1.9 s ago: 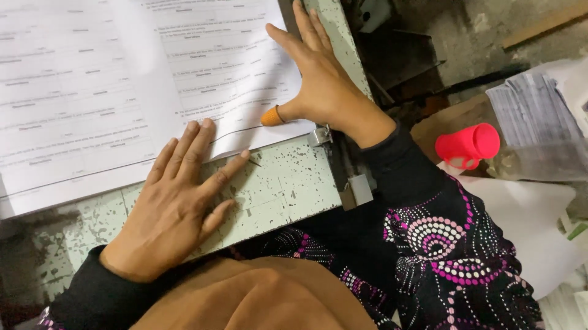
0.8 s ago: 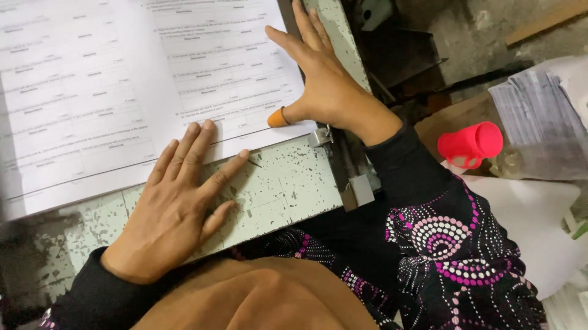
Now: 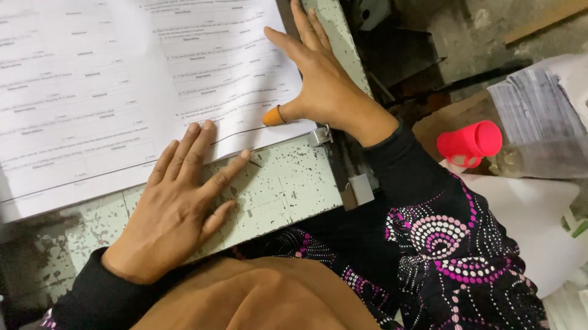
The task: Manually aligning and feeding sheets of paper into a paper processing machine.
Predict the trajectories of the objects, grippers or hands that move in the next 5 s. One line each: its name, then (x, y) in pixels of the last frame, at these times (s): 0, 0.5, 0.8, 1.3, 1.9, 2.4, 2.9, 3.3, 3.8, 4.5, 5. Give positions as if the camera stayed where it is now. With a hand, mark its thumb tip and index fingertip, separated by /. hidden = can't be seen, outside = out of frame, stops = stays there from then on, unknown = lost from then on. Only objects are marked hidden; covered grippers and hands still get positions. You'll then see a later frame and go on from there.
stack of printed white paper sheets: (140, 56) (143, 57) (143, 55) (146, 56) (153, 41) (151, 43) (146, 43) (146, 42) (149, 44) stops
right hand: (268, 122)/(265, 30) (272, 125)/(266, 31) (266, 122)/(267, 31) (269, 123)/(267, 31) (277, 131)/(270, 27) (275, 130)/(268, 31) (273, 128)/(268, 31) (269, 129)/(269, 33) (270, 128)/(269, 35) (268, 127)/(270, 35) (276, 129)/(269, 35)

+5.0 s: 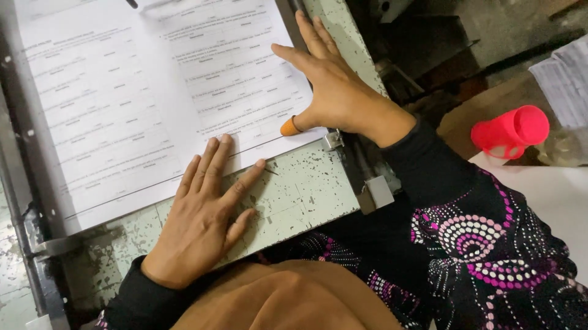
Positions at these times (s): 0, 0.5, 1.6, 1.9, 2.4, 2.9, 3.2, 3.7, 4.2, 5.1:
stack of printed white paper sheets: (166, 71) (167, 68) (167, 70) (168, 70) (172, 67) (149, 70) (111, 75) (105, 78) (94, 82) (107, 84)
left hand: (254, 208)/(262, 160) (255, 208)/(263, 160) (255, 207)/(263, 160) (256, 208)/(262, 159) (258, 209)/(266, 161) (250, 217)/(250, 170) (246, 221)/(243, 171) (204, 227)/(192, 181) (188, 239)/(185, 194) (189, 234)/(183, 185)
right hand: (288, 134)/(273, 46) (287, 133)/(272, 48) (286, 135)/(274, 43) (284, 135)/(276, 43) (283, 132)/(279, 44) (277, 133)/(274, 43) (250, 171)/(244, 91) (234, 173)/(231, 130) (226, 164)/(231, 113) (225, 164)/(230, 115)

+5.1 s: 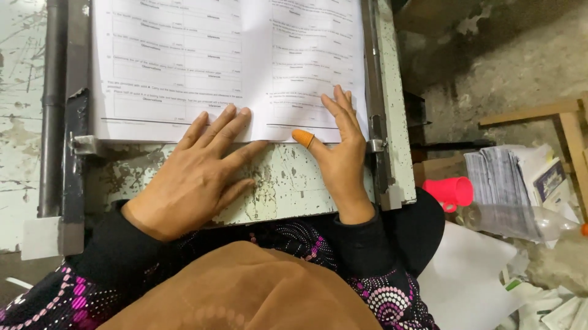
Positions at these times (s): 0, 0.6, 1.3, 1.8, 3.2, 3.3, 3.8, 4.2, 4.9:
stack of printed white paper sheets: (248, 21) (253, 22) (256, 25) (259, 26) (263, 26) (260, 26) (264, 26) stops
left hand: (255, 182)/(268, 135) (257, 181)/(269, 133) (258, 182)/(276, 138) (256, 183)/(282, 140) (260, 183)/(280, 141) (260, 181)/(276, 138) (262, 182)/(287, 141) stops

